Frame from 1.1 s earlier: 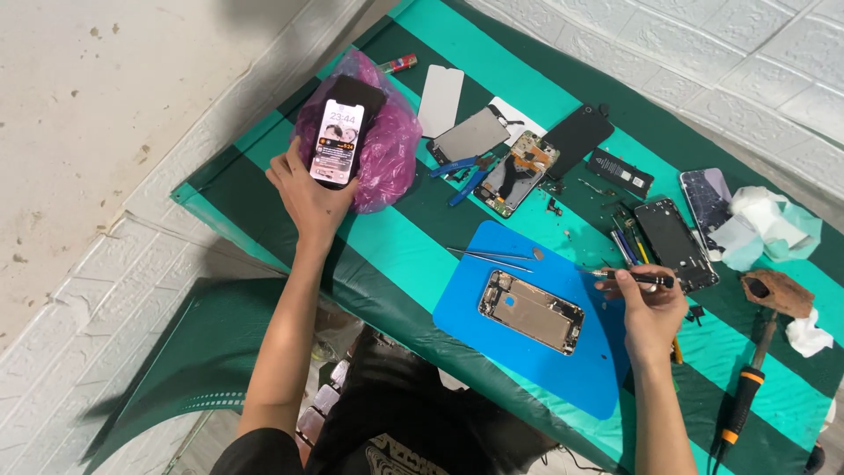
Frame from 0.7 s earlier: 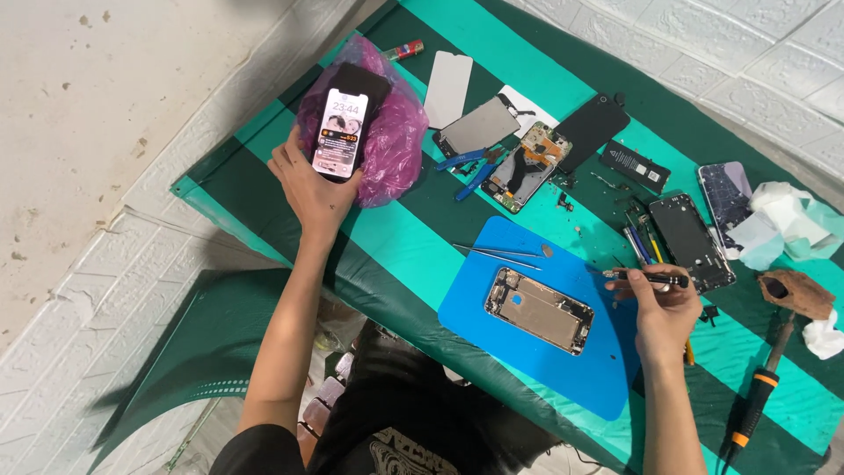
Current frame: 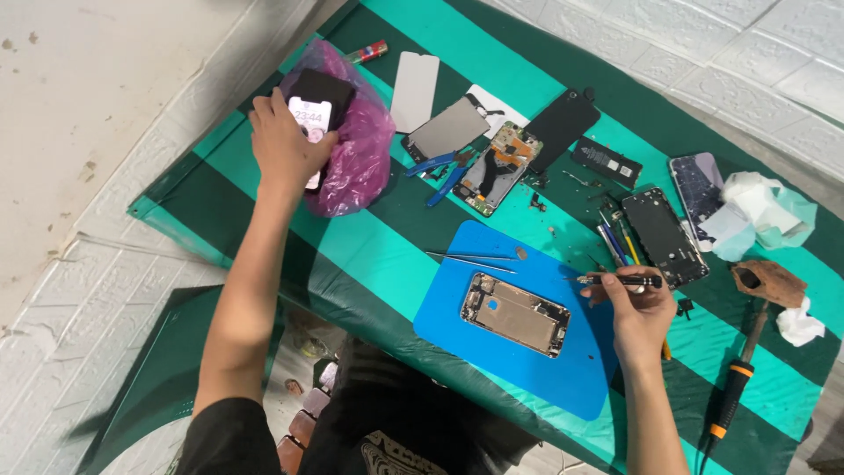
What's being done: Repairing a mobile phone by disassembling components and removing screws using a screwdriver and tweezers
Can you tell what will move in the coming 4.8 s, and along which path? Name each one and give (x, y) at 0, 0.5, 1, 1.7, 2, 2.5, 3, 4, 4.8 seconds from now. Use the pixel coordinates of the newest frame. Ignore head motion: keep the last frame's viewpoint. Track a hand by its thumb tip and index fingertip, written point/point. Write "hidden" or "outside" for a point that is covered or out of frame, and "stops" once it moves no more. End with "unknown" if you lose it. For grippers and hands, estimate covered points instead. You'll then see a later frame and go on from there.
left hand: (334, 138)/(276, 92) (331, 131)/(287, 100) (523, 246)/(540, 223) (566, 278)/(574, 269) (567, 271)/(572, 270) (567, 271)/(570, 272) (563, 271)/(567, 272) (561, 272)/(564, 275) (561, 276)/(563, 282)
right hand: (607, 274)/(617, 275) (609, 270)/(622, 268) (621, 273)/(630, 272) (605, 277)/(618, 278) (602, 277)/(615, 278) (601, 277)/(613, 278) (601, 278)/(612, 279) (594, 282)/(611, 285) (589, 281)/(608, 283)

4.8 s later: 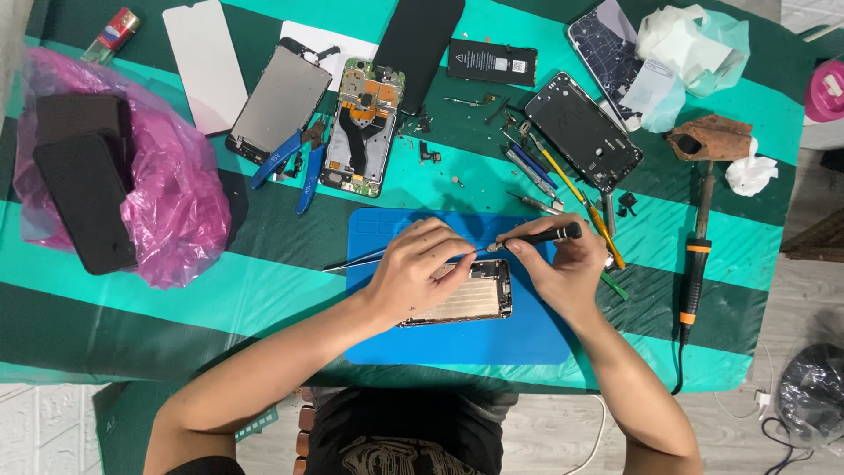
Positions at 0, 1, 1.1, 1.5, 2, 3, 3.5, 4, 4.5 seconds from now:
black and silver precision screwdriver: (534, 237) (538, 226) (543, 225) (548, 228) (536, 250) (565, 229) (558, 235) stops
left hand: (470, 249)/(474, 256) (482, 259)/(480, 233) (482, 260)/(480, 234) (476, 279)/(480, 260) (474, 272)/(475, 271) (473, 266)/(466, 269) stops
right hand: (505, 237)/(525, 233) (511, 224)/(529, 217) (520, 221)/(538, 210) (527, 226)/(556, 190) (507, 254)/(522, 217) (545, 220)/(569, 196) (540, 226)/(564, 199) stops

